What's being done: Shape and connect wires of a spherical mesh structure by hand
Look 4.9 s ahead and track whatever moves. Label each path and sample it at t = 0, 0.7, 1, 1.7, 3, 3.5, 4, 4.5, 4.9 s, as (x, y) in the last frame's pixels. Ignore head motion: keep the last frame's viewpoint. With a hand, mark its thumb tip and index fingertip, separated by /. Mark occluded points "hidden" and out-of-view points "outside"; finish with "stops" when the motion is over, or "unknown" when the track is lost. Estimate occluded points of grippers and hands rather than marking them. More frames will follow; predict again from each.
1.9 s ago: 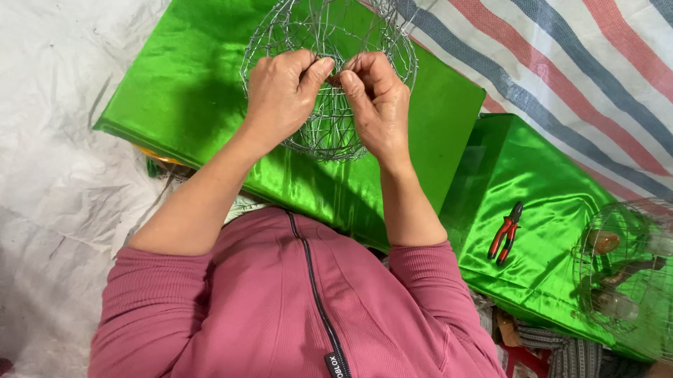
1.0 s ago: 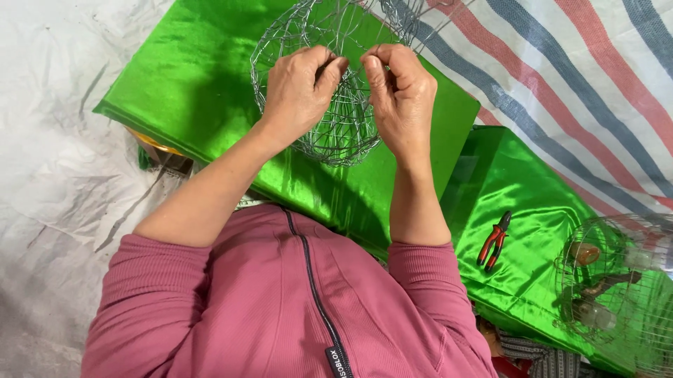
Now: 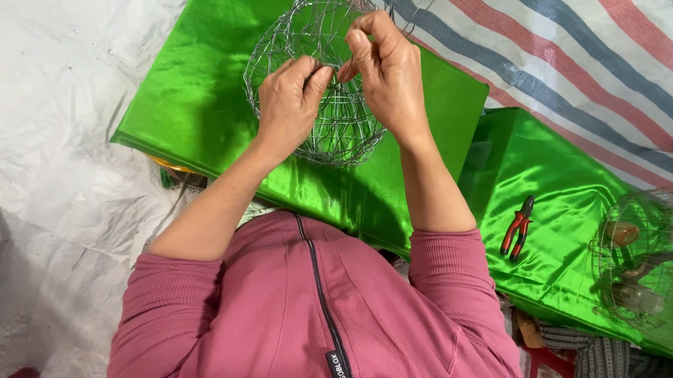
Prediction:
round silver wire mesh frame with loose wire ends: (324, 81) (325, 83) (332, 86) (335, 85) (341, 77) stops
left hand: (327, 70)/(311, 90) (324, 72)/(313, 89) (328, 75)/(316, 90) (335, 88)/(314, 83) (345, 113)/(317, 89) (341, 111)/(313, 92) (354, 113)/(321, 89) (346, 116)/(315, 91) (340, 111)/(315, 92)
right hand: (348, 33)/(350, 46) (412, 65)/(402, 64) (365, 100)/(362, 93) (380, 100)/(385, 96) (362, 111)/(364, 97) (372, 110)/(369, 97) (362, 115)/(362, 101) (372, 105)/(375, 82) (381, 95)/(381, 75)

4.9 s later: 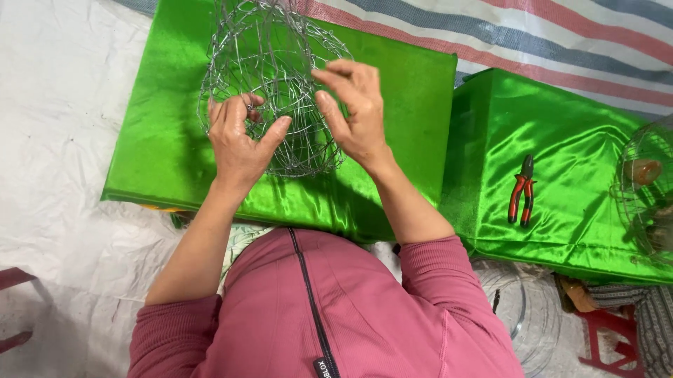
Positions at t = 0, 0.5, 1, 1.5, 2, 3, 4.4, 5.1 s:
round silver wire mesh frame with loose wire ends: (279, 88) (272, 92) (260, 96) (276, 93) (304, 88) (303, 116) (288, 86) (283, 88)
left hand: (286, 119)/(260, 107) (253, 126)/(207, 89) (198, 112)/(185, 75) (169, 105)/(162, 78) (240, 147)/(222, 104) (278, 227)/(272, 205) (248, 169)/(223, 137) (235, 126)/(203, 80)
right hand: (319, 94)/(316, 74) (346, 59)/(353, 19) (301, 103)/(299, 52) (369, 76)/(377, 35) (403, 54)/(393, 24) (394, 81)/(384, 65) (365, 44)/(349, 42) (372, 91)/(366, 69)

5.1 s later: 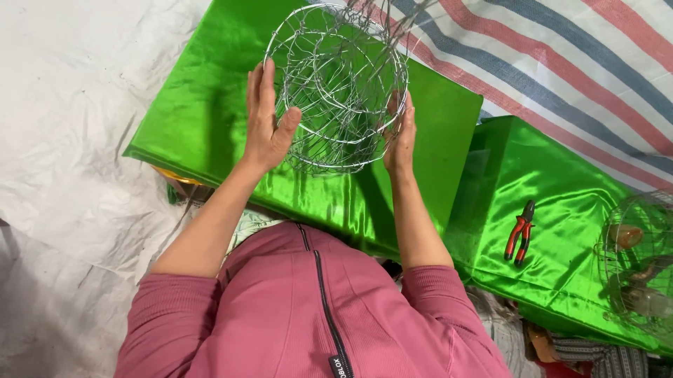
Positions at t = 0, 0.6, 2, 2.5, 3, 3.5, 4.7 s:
round silver wire mesh frame with loose wire ends: (335, 88) (344, 73) (339, 73) (360, 96) (361, 97) (361, 91) (347, 85)
left hand: (294, 112)/(268, 62) (329, 73)/(292, 19) (292, 50)/(282, 25) (343, 187)/(342, 135) (320, 97)/(309, 62) (327, 137)/(302, 88) (374, 66)/(373, 68)
right hand: (413, 110)/(408, 90) (413, 79)/(415, 62) (405, 103)/(404, 86) (424, 49)/(418, 37) (470, 90)/(457, 78) (442, 94)/(419, 77) (391, 77)/(394, 73)

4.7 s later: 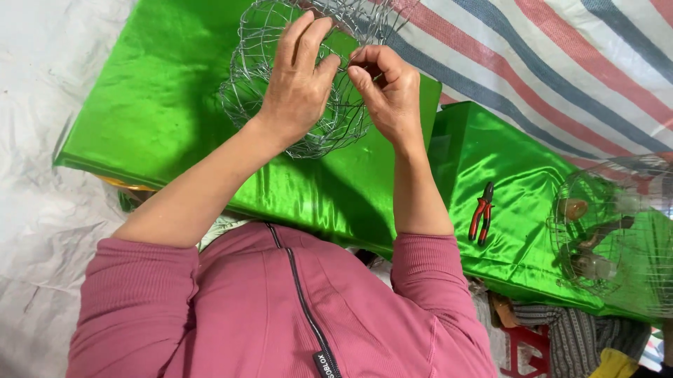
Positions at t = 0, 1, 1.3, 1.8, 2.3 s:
left hand: (332, 56)/(332, 59) (340, 73)/(326, 57) (336, 65)/(322, 63) (343, 63)/(325, 60) (332, 51)/(319, 56)
right hand: (350, 68)/(353, 63) (332, 70)/(349, 39) (332, 69)/(355, 52) (328, 58)/(358, 45) (334, 34)/(352, 35)

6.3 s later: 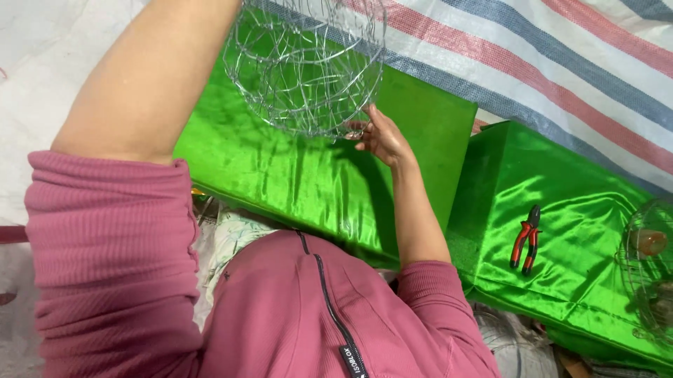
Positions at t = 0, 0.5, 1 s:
round silver wire mesh frame with loose wire ends: (304, 58) (307, 92) (298, 88)
right hand: (371, 104)/(360, 105) (302, 25)/outside (298, 55)/outside

